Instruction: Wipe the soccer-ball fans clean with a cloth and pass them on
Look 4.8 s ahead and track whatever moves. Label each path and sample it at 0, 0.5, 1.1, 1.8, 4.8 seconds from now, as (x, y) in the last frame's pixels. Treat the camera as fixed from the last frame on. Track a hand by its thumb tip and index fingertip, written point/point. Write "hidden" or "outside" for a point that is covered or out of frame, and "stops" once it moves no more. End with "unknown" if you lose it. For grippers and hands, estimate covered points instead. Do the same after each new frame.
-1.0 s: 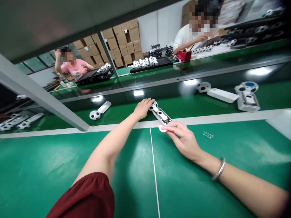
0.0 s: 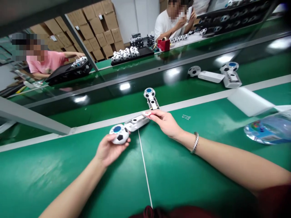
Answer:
small white cloth: (146, 114) (133, 146) (143, 126) (148, 116) (176, 159)
soccer-ball handheld fan: (129, 128) (142, 138) (140, 142) (146, 140) (190, 89)
left hand: (117, 135)/(122, 128) (128, 134)/(138, 137) (130, 136)/(138, 138) (131, 140)/(138, 141) unknown
right hand: (149, 116)/(145, 114) (139, 146)/(132, 147) (150, 126)/(140, 128) (154, 117)/(145, 115) (185, 162)/(175, 154)

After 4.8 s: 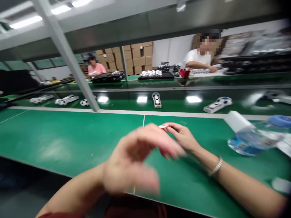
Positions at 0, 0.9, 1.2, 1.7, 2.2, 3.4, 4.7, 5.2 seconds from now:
small white cloth: (162, 127) (156, 130) (150, 133) (151, 132) (153, 130) (160, 123) (145, 123) (147, 117)
soccer-ball handheld fan: (89, 101) (89, 101) (89, 101) (89, 101) (89, 101) (116, 98) (149, 105) (149, 108)
left hand: (147, 134)/(146, 126) (154, 140)/(152, 129) (150, 130)/(151, 129) (147, 129)/(144, 125) (151, 132)/(153, 133) (120, 103)/(113, 101) (146, 132)/(145, 121) (146, 131)/(145, 121)
right hand: (166, 127)/(163, 127) (158, 127)/(156, 126) (157, 128)/(153, 126) (153, 134)/(153, 133) (153, 134)/(153, 126) (162, 121)/(161, 123) (148, 124)/(143, 127) (149, 119)/(145, 120)

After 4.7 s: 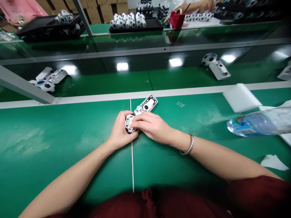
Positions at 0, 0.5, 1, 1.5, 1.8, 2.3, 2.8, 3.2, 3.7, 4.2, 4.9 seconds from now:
small white cloth: (132, 123) (135, 117) (147, 98) (149, 97) (145, 98) (142, 103) (130, 117) (140, 109) (145, 101) (152, 95) (138, 109)
soccer-ball handheld fan: (141, 113) (141, 113) (133, 94) (224, 61) stops
soccer-ball handheld fan: (52, 81) (52, 81) (52, 81) (52, 81) (78, 73) (134, 108) (138, 108) (137, 109) (142, 87) (173, 73) (173, 73)
soccer-ball handheld fan: (40, 78) (40, 78) (40, 78) (40, 78) (40, 78) (40, 78) (40, 78) (40, 78) (40, 78) (101, 67) (139, 103)
left hand: (135, 130)/(132, 115) (135, 129)/(131, 114) (122, 107)/(130, 95) (115, 75)/(110, 59) (88, 86)/(78, 80) (132, 124)/(128, 109) (134, 125)/(131, 111) (135, 125)/(131, 111) (128, 91)/(137, 84) (102, 88)/(105, 77) (133, 125)/(134, 110)
right hand: (138, 125)/(130, 129) (139, 121)/(133, 122) (152, 102)/(146, 101) (151, 98)/(148, 99) (146, 98)/(144, 98) (144, 105)/(142, 104) (134, 121)/(129, 123) (144, 110)/(140, 109) (148, 102)/(144, 104) (152, 95)/(150, 95) (140, 109)/(137, 108)

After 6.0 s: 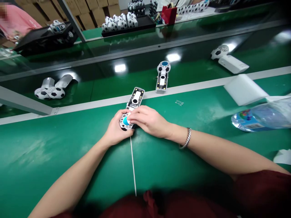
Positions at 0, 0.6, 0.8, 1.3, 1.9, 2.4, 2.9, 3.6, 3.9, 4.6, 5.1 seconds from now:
small white cloth: (129, 118) (136, 106) (136, 104) (144, 96) (140, 102) (130, 120) (131, 115) (140, 102) (144, 98) (136, 107) (126, 119)
soccer-ball handheld fan: (131, 110) (122, 71) (130, 70) (264, 51) stops
soccer-ball handheld fan: (61, 87) (61, 87) (61, 87) (76, 76) (133, 110) (132, 111) (133, 111) (137, 78) (219, 61) stops
soccer-ball handheld fan: (45, 88) (45, 88) (45, 88) (45, 88) (45, 88) (45, 88) (45, 88) (45, 88) (98, 73) (129, 112) (130, 113)
left hand: (131, 130)/(130, 114) (119, 92)/(125, 81) (122, 86)/(130, 79) (90, 87)/(87, 86) (135, 129)/(130, 112) (133, 131)/(130, 114) (131, 131)/(129, 114) (125, 83)/(134, 72) (106, 87)/(112, 80) (130, 129)/(123, 114) (132, 129)/(126, 114)
right hand: (131, 121)/(128, 121) (140, 107)/(136, 109) (140, 106)/(136, 108) (145, 94)/(142, 96) (142, 103)/(139, 101) (132, 122)/(129, 123) (134, 116)/(130, 116) (142, 103)/(139, 104) (144, 98)/(142, 98) (139, 108)/(136, 107) (129, 123)/(127, 124)

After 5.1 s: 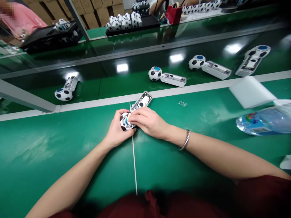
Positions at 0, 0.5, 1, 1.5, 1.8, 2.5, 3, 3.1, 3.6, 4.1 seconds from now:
small white cloth: (129, 119) (134, 112) (135, 112) (134, 112) (140, 107) (140, 107) (131, 116) (133, 117) (142, 103) (150, 94)
soccer-ball handheld fan: (135, 112) (136, 112) (137, 112) (139, 81) (159, 69) stops
soccer-ball handheld fan: (67, 89) (67, 89) (67, 89) (67, 89) (67, 89) (135, 112) (141, 113) (141, 114) (141, 115) (144, 112)
left hand: (134, 129)/(129, 113) (133, 129)/(128, 113) (134, 129)/(128, 113) (125, 85)/(132, 83) (125, 83)/(129, 67) (130, 127)/(129, 111) (132, 128)/(134, 115) (132, 128)/(134, 114) (133, 128)/(133, 114) (135, 130)/(132, 112)
right hand: (133, 123)/(130, 124) (137, 113)/(133, 115) (139, 113)/(135, 114) (137, 114)/(133, 116) (142, 108)/(139, 111) (143, 109)/(139, 108) (134, 120)/(131, 121) (135, 120)/(132, 121) (145, 105)/(141, 106) (151, 95)/(149, 94)

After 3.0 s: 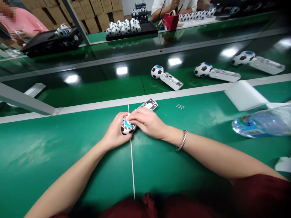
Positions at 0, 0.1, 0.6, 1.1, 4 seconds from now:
small white cloth: (129, 119) (131, 119) (140, 106) (147, 97) (146, 98)
right hand: (132, 123)/(129, 124) (133, 123)/(130, 124) (142, 108)/(139, 109) (149, 98)/(147, 98) (146, 97)/(146, 98)

